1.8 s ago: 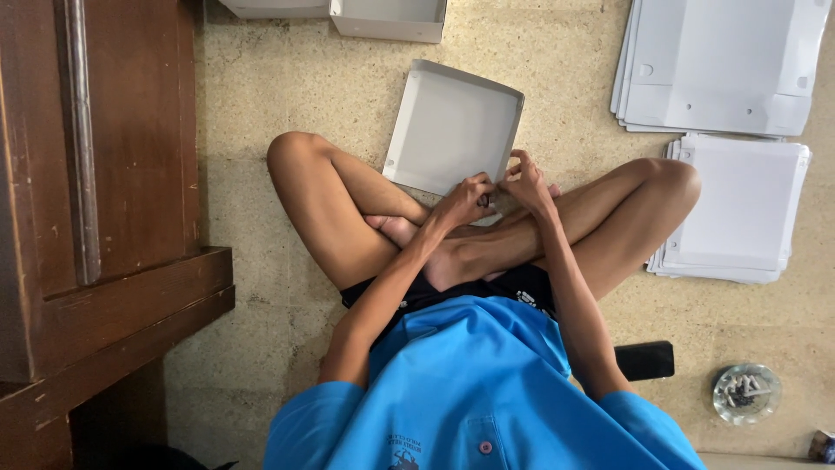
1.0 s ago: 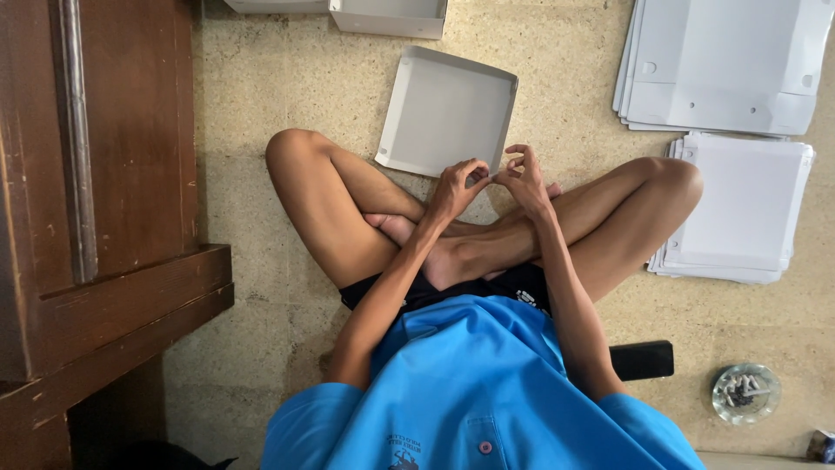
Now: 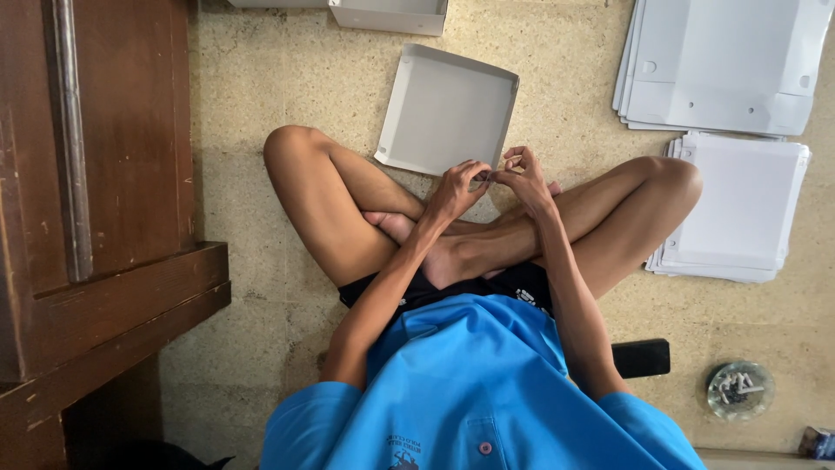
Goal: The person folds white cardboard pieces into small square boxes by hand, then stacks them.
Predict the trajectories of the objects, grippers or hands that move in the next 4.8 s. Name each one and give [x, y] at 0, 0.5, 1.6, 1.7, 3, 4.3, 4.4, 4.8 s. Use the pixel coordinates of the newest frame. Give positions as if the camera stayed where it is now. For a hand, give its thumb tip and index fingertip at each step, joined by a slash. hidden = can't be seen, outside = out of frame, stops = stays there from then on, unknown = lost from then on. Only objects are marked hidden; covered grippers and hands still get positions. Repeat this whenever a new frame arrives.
white cardboard box lid: [447, 112] [447, 116] [448, 117] [448, 117] [466, 121] [487, 130] [485, 129] [473, 104]
left hand: [488, 181]/[492, 171] [484, 183]/[494, 170] [487, 184]/[493, 173] [488, 185]/[492, 174] [484, 202]/[484, 195] [443, 183]/[447, 184] [433, 174]/[436, 178] [411, 136]/[421, 118]
right hand: [489, 176]/[505, 155] [499, 175]/[506, 158] [496, 179]/[500, 163] [495, 179]/[499, 164] [537, 129]/[543, 130] [536, 163]/[545, 149] [529, 167]/[536, 161] [526, 136]/[542, 128]

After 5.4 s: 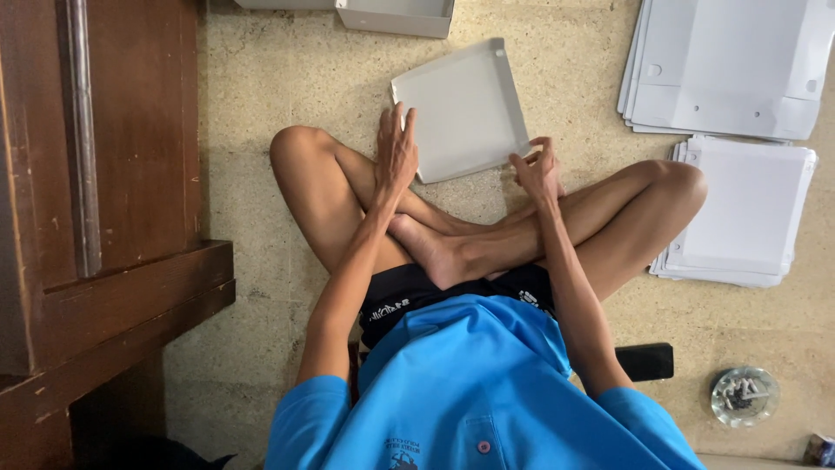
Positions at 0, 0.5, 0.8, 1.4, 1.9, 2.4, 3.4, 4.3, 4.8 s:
white cardboard box lid: [461, 111] [460, 115] [461, 116] [465, 133] [460, 130] [461, 129] [464, 132] [449, 124] [440, 114]
left hand: [410, 144]/[412, 111] [458, 187]/[441, 138] [465, 191]/[462, 150] [496, 195]/[510, 182] [508, 191]/[507, 174] [506, 187]/[502, 173] [504, 189]/[498, 173] [498, 178]/[498, 166] [494, 166]/[497, 153]
right hand: [513, 157]/[531, 144] [499, 171]/[513, 155] [487, 175]/[494, 165] [516, 113]/[541, 85] [514, 96]/[518, 94] [525, 89]/[523, 77] [508, 169]/[519, 158] [506, 169]/[507, 156] [506, 158]/[515, 144]

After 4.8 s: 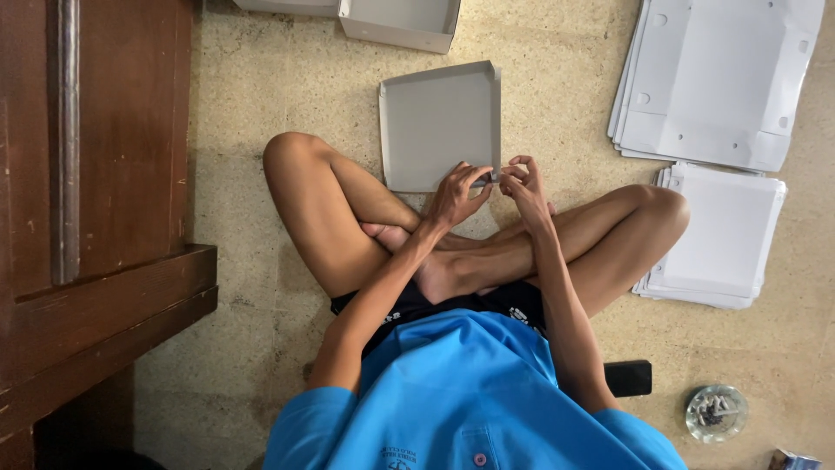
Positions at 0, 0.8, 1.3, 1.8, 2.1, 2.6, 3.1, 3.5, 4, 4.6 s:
white cardboard box lid: [440, 128] [439, 126] [440, 131] [441, 135] [445, 141] [451, 146] [451, 146] [451, 147] [451, 145] [459, 155]
left hand: [491, 183]/[494, 170] [492, 183]/[495, 168] [491, 185]/[493, 173] [488, 189]/[486, 183] [488, 197]/[489, 185] [487, 206]/[493, 187] [488, 206]/[493, 189] [489, 207]/[491, 185] [494, 208]/[495, 181] [499, 206]/[494, 187]
right hand: [502, 175]/[512, 162] [495, 176]/[503, 167] [490, 182]/[494, 175] [490, 189]/[488, 181] [493, 192]/[494, 183] [483, 197]/[501, 182] [484, 197]/[499, 180] [485, 198]/[499, 179] [492, 189]/[501, 172] [515, 158]/[522, 142]

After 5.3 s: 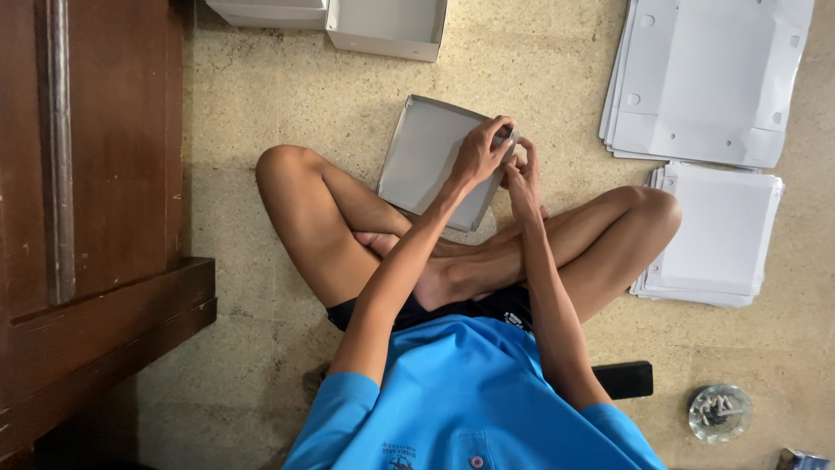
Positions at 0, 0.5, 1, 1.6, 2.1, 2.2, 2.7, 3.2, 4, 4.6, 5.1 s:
right hand: [507, 160]/[516, 140] [507, 162]/[519, 138] [507, 161]/[520, 135] [507, 161]/[518, 134] [514, 154]/[516, 138] [515, 152]/[516, 140] [514, 151]/[515, 143] [519, 153]/[518, 144] [525, 152]/[526, 142] [528, 151]/[525, 140] [528, 160]/[525, 138]

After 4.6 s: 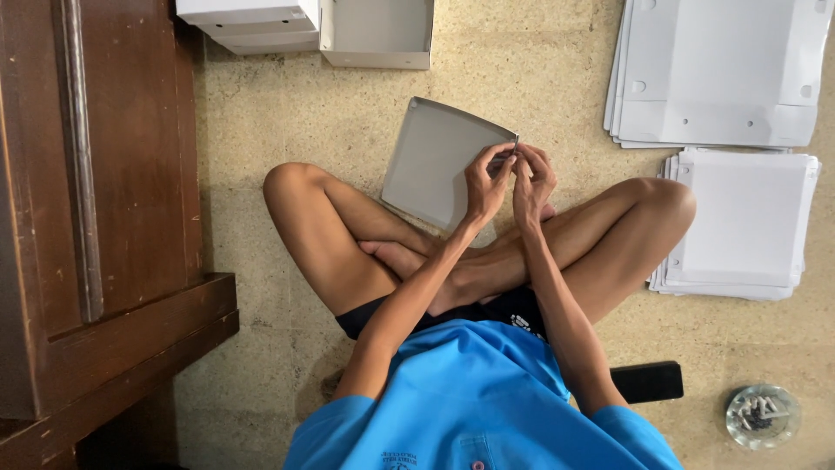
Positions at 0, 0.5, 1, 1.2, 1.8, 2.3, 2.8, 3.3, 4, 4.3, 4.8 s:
white cardboard box lid: [446, 164] [446, 166] [452, 169] [463, 165] [458, 136] [448, 141] [444, 131] [445, 127] [493, 133] [544, 139] [550, 148]
deep cardboard box base: [377, 29] [377, 29] [377, 29] [377, 29] [377, 29] [377, 29] [377, 29] [377, 29] [377, 29] [377, 29] [385, 53]
left hand: [513, 157]/[515, 145] [514, 156]/[514, 144] [525, 154]/[521, 141] [508, 131]/[508, 123] [415, 138]/[413, 137] [392, 150]/[390, 159] [389, 148]/[391, 159] [391, 147]/[394, 155] [423, 159]/[431, 170] [427, 111]/[408, 86] [453, 128]/[453, 102]
right hand: [521, 154]/[518, 143] [522, 163]/[517, 141] [531, 169]/[523, 146] [534, 160]/[527, 139] [542, 191]/[528, 183] [521, 159]/[510, 154] [516, 147]/[507, 147] [513, 147]/[508, 151] [566, 163]/[559, 171] [601, 188]/[602, 195] [615, 192]/[614, 184]

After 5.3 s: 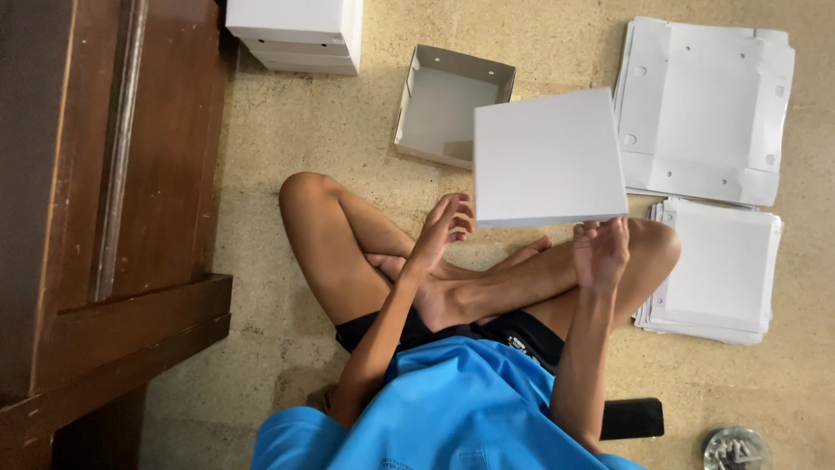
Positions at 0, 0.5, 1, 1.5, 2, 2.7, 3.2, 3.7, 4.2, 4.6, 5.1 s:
white cardboard box lid: [548, 158] [495, 136] [473, 80] [460, 96] [459, 102] [463, 105] [466, 107] [464, 107] [461, 107] [462, 106] [474, 172]
deep cardboard box base: [451, 108] [451, 108] [451, 108] [451, 108] [451, 108] [451, 108] [451, 108] [451, 108] [410, 132] [409, 130] hidden
left hand: [460, 197]/[471, 197] [439, 173]/[431, 161] [418, 99]/[411, 89] [405, 110]/[396, 106] [408, 123]/[393, 118] [415, 132]/[398, 123] [418, 136]/[400, 126] [415, 134]/[396, 126] [413, 141]/[399, 132] [413, 142]/[406, 132] [459, 232]/[458, 230]
right hand: [619, 220]/[617, 214] [550, 199]/[546, 199] [510, 139]/[502, 153] [500, 138]/[496, 162] [496, 150]/[493, 174] [506, 150]/[498, 167] [509, 152]/[500, 170] [504, 148]/[497, 171] [503, 150]/[498, 172] [504, 149]/[498, 172] [544, 164]/[548, 175]

